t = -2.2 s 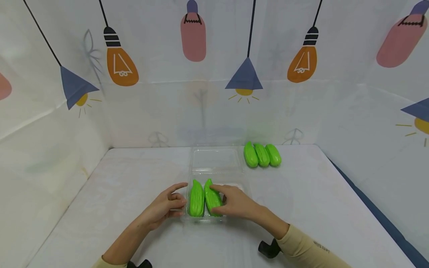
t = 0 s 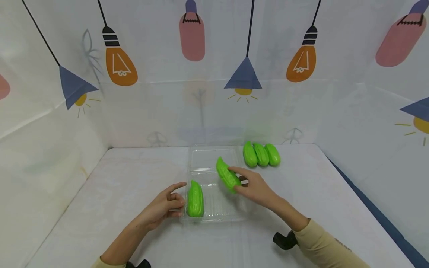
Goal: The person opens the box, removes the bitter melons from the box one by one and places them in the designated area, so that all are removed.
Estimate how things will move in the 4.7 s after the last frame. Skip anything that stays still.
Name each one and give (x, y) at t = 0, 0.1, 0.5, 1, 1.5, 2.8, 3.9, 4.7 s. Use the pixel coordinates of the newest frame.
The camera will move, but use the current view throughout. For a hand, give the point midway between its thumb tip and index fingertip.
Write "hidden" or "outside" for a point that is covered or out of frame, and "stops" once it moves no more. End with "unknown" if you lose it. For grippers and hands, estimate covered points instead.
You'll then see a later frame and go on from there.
green bitter melon: (228, 176) (229, 174) (235, 169) (244, 164) (253, 158) (275, 148) (286, 150) (285, 153)
right hand: (232, 180) (233, 178) (239, 173) (248, 167) (257, 162) (280, 149) (292, 152) (291, 155)

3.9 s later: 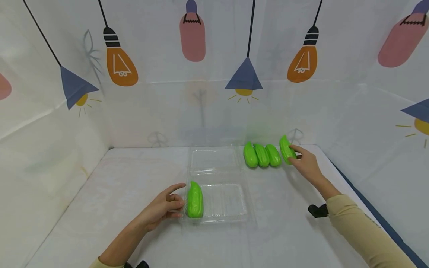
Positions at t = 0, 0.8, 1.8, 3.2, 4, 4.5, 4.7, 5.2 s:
right hand: (293, 153) (292, 156) (291, 157) (292, 148) (274, 149) (258, 155) (251, 161) (234, 171)

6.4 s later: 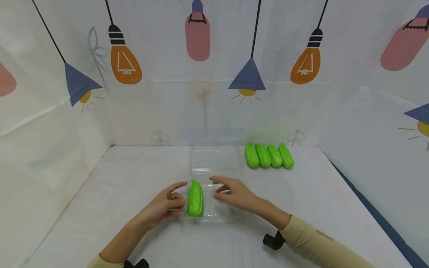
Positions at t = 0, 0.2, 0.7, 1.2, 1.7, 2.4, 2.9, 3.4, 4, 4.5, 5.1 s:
green bitter melon: (195, 199) (195, 199) (195, 199) (195, 199) (195, 199) (195, 198) (196, 198) (198, 196) (201, 196) (204, 196) (208, 191)
right hand: (211, 189) (209, 191) (200, 200) (196, 202) (192, 200) (191, 199) (193, 199) (196, 198) (200, 199) (203, 198) (209, 194)

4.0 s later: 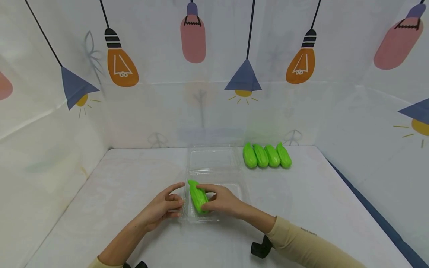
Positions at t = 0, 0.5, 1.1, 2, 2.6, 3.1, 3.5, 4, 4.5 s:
green bitter melon: (198, 197) (201, 197) (206, 192) (218, 183) (224, 178) (232, 172) (240, 168) (250, 164) (261, 161)
right hand: (197, 200) (200, 199) (206, 195) (219, 187) (226, 181) (235, 175) (242, 172) (254, 168) (264, 165)

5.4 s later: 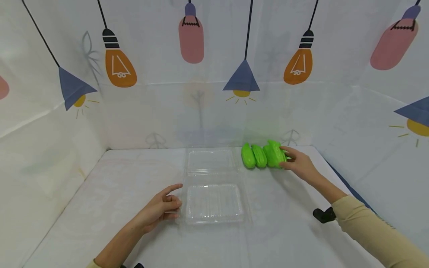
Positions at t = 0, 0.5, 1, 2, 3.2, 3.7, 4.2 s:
green bitter melon: (278, 153) (289, 149) (293, 152) (294, 155) stops
right hand: (283, 156) (293, 151) (297, 153) (299, 156) (297, 157) (297, 157) (300, 158)

